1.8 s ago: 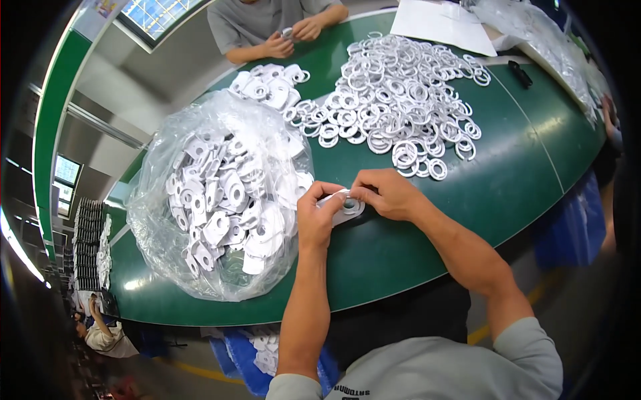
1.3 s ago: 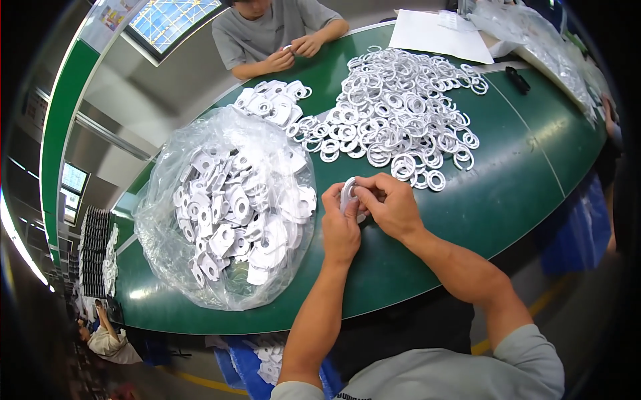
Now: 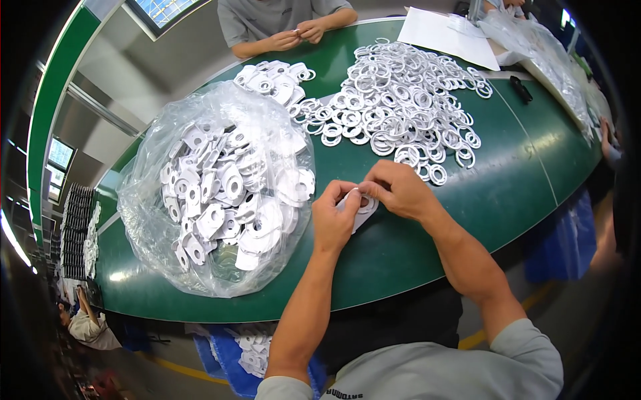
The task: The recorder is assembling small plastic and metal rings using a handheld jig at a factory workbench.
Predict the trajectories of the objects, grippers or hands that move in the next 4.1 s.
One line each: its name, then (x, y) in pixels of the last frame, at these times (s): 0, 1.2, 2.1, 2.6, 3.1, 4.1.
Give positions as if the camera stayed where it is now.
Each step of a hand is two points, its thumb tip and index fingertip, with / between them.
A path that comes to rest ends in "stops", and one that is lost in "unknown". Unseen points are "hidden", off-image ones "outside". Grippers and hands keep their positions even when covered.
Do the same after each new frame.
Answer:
white plastic plate with round hole: (360, 208) (370, 234) hidden hidden hidden hidden
white plastic plate with round hole: hidden hidden (199, 241) (214, 210) (363, 187) (370, 183)
white plastic ring: hidden hidden hidden hidden (451, 155) (406, 162)
left hand: (355, 190)/(359, 192) (374, 222)/(369, 223) (202, 243)/(194, 229) (214, 203)/(209, 190) (364, 180)/(363, 174) (376, 188)/(371, 164)
right hand: (363, 188)/(373, 186) (385, 224)/(392, 224) (368, 195)/(377, 209) (447, 120)/(440, 124) (451, 155)/(461, 147) (400, 155)/(394, 148)

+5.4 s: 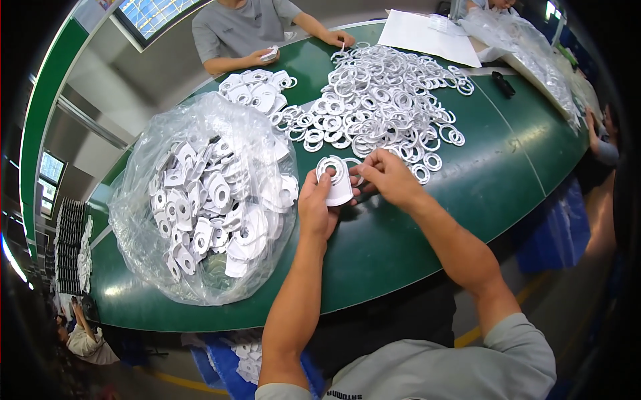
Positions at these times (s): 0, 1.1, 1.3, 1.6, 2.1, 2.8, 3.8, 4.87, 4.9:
white plastic plate with round hole: (335, 181) (348, 187) (349, 188) (353, 190) (355, 186) (350, 185) (346, 187) (343, 193) (343, 193)
white plastic ring: (332, 171) (347, 174) (347, 175) (352, 178) (356, 175) (352, 173) (352, 179) (351, 186) (351, 186)
white C-shaped split ring: (352, 170) (350, 171) (350, 173) (354, 177) (356, 175) (352, 173) (352, 178) (350, 184) (350, 185)
left hand: (325, 172)/(335, 169) (327, 170)/(349, 169) (327, 170)/(350, 169) (338, 174)/(354, 170) (347, 180)/(350, 161) (344, 184)/(341, 156) (342, 180)/(344, 165) (344, 185)/(343, 177) (344, 185)/(344, 178)
right hand: (363, 163)/(365, 164) (365, 163)/(365, 169) (365, 165)/(366, 172) (365, 169)/(368, 174) (356, 192)/(364, 173) (359, 187)/(357, 175) (364, 178)/(366, 183) (356, 173)/(357, 174) (355, 175)/(357, 176)

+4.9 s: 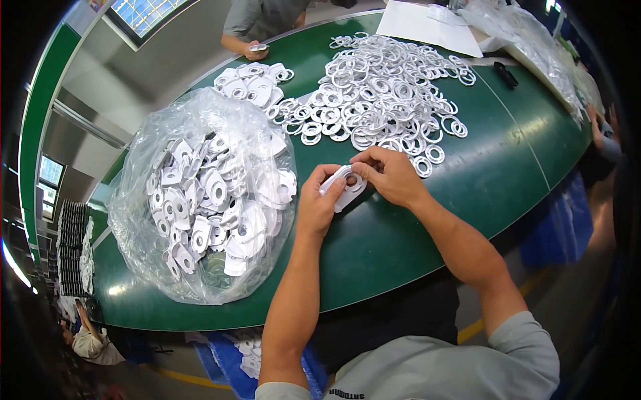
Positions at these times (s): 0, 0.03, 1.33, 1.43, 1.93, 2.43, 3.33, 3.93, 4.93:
white plastic plate with round hole: hidden hidden (206, 223) (202, 226) (302, 164) (335, 167) (356, 182) (329, 173) (332, 175)
white plastic ring: hidden hidden hidden hidden (431, 155) (429, 162) (355, 170) (326, 162) (329, 164)
left hand: (344, 179)/(344, 171) (345, 179)/(344, 172) (211, 240)/(193, 219) (206, 241)/(187, 216) (295, 165)/(283, 151) (330, 172)/(318, 156) (349, 173)/(347, 166) (322, 164)/(322, 159) (329, 165)/(326, 159)
right hand: (356, 167)/(358, 167) (356, 169)/(358, 169) (390, 127)/(391, 142) (404, 112)/(404, 127) (438, 143)/(443, 147) (432, 156)/(437, 156) (370, 159)/(377, 152) (388, 157)/(388, 148) (408, 118)/(409, 117)

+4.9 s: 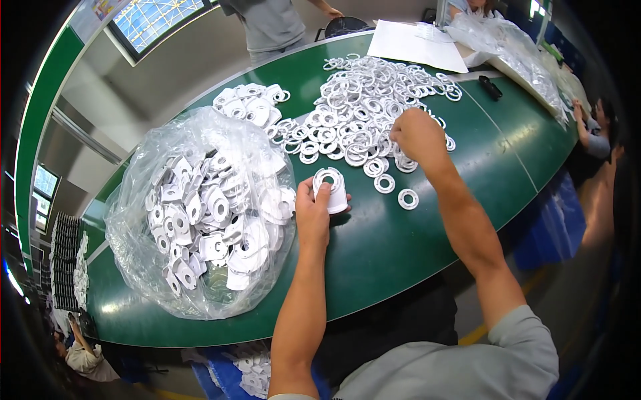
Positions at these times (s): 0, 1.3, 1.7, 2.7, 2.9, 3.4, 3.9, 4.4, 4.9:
white plastic plate with round hole: (330, 191) (343, 190) (346, 193) (344, 193) (347, 196) (341, 194) (341, 207) (249, 355) hidden
white plastic ring: (327, 181) (342, 178) (345, 180) (346, 186) (348, 189) (346, 186) (344, 200) hidden hidden
white C-shaped split ring: (395, 137) (343, 175) (346, 180) (346, 185) (348, 188) (345, 186) (343, 199) hidden hidden
left hand: (328, 182)/(324, 177) (323, 179)/(337, 176) (328, 180)/(341, 176) (331, 185)/(334, 169) (335, 187)/(341, 176) (335, 187)/(335, 181) (336, 190)/(337, 193) (219, 315)/(217, 306) (204, 258)/(196, 247)
right hand: (400, 135)/(401, 135) (358, 171)/(358, 170) (358, 176)/(358, 175) (361, 181)/(358, 183) (361, 184)/(358, 186) (357, 186)/(344, 171) (343, 188)/(347, 187) (363, 160)/(364, 172) (448, 106)/(441, 117)

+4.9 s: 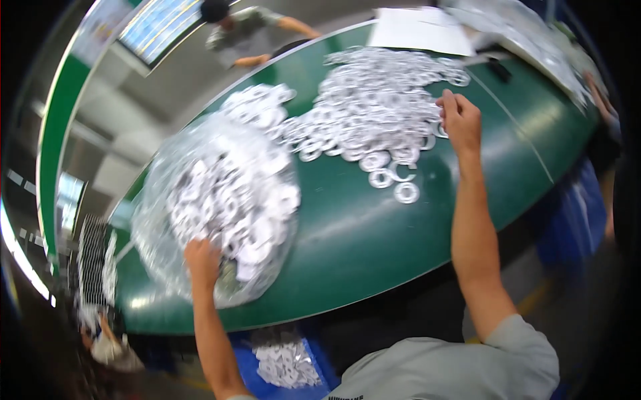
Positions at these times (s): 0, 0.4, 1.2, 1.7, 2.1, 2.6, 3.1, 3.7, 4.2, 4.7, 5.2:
white plastic plate with round hole: (206, 240) (304, 194) (353, 193) (351, 192) (352, 198) (329, 190) (334, 191) (336, 191) (338, 183) (297, 183) (307, 183)
white plastic ring: hidden (451, 132) (401, 125) (353, 183) (352, 186) (326, 180) (332, 181) (333, 180) (331, 174) (289, 174) (302, 174)
white C-shaped split ring: hidden hidden hidden hidden hidden hidden (450, 124) (440, 112) (343, 157) (334, 170) (334, 170)
left hand: (219, 250)/(212, 241) (298, 191)/(293, 176) (356, 198)/(344, 168) (356, 204)/(326, 164) (347, 188)/(345, 178) (322, 181)/(324, 178) (329, 182)/(330, 179) (331, 181)/(335, 178) (325, 177)/(337, 171) (289, 175)/(295, 171) (300, 174)/(305, 171)
right hand: (447, 95)/(443, 106) (451, 133)/(459, 129) (406, 122)/(403, 116) (352, 177)/(357, 170) (349, 183)/(349, 171) (439, 130)/(445, 132) (447, 130)/(452, 127) (447, 112)/(450, 102) (359, 167)/(347, 156) (359, 158)/(356, 157) (339, 160)/(335, 155)

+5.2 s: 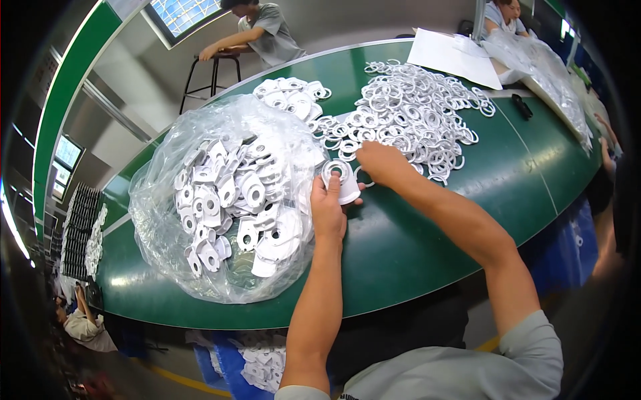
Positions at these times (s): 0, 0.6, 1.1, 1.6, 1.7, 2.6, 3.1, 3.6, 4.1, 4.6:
white plastic plate with round hole: (340, 182) (371, 193) (372, 194) (372, 195) (372, 195) (374, 196) (377, 192) (372, 191) (375, 201) (368, 193)
white plastic ring: (337, 173) (370, 181) (370, 183) (371, 183) (371, 184) (374, 184) (377, 184) (373, 181) (379, 193) (373, 186)
white C-shaped split ring: (360, 150) (379, 176) (371, 181) (372, 182) (372, 182) (374, 183) (377, 182) (373, 180) (379, 192) (374, 185)
left hand: (335, 172)/(339, 170) (352, 176)/(366, 171) (353, 177)/(366, 173) (355, 177)/(369, 173) (355, 177)/(369, 173) (370, 189)/(370, 175) (371, 193)/(372, 173) (372, 193)/(368, 169) (373, 201)/(371, 178) (368, 192)/(368, 174)
right hand: (370, 165)/(366, 160) (392, 164)/(390, 169) (385, 179)/(388, 184) (385, 180)/(388, 185) (384, 181)/(388, 186) (380, 193)/(381, 188) (377, 196)/(388, 183) (390, 182)/(384, 180) (390, 187)/(391, 193) (386, 190)/(382, 187)

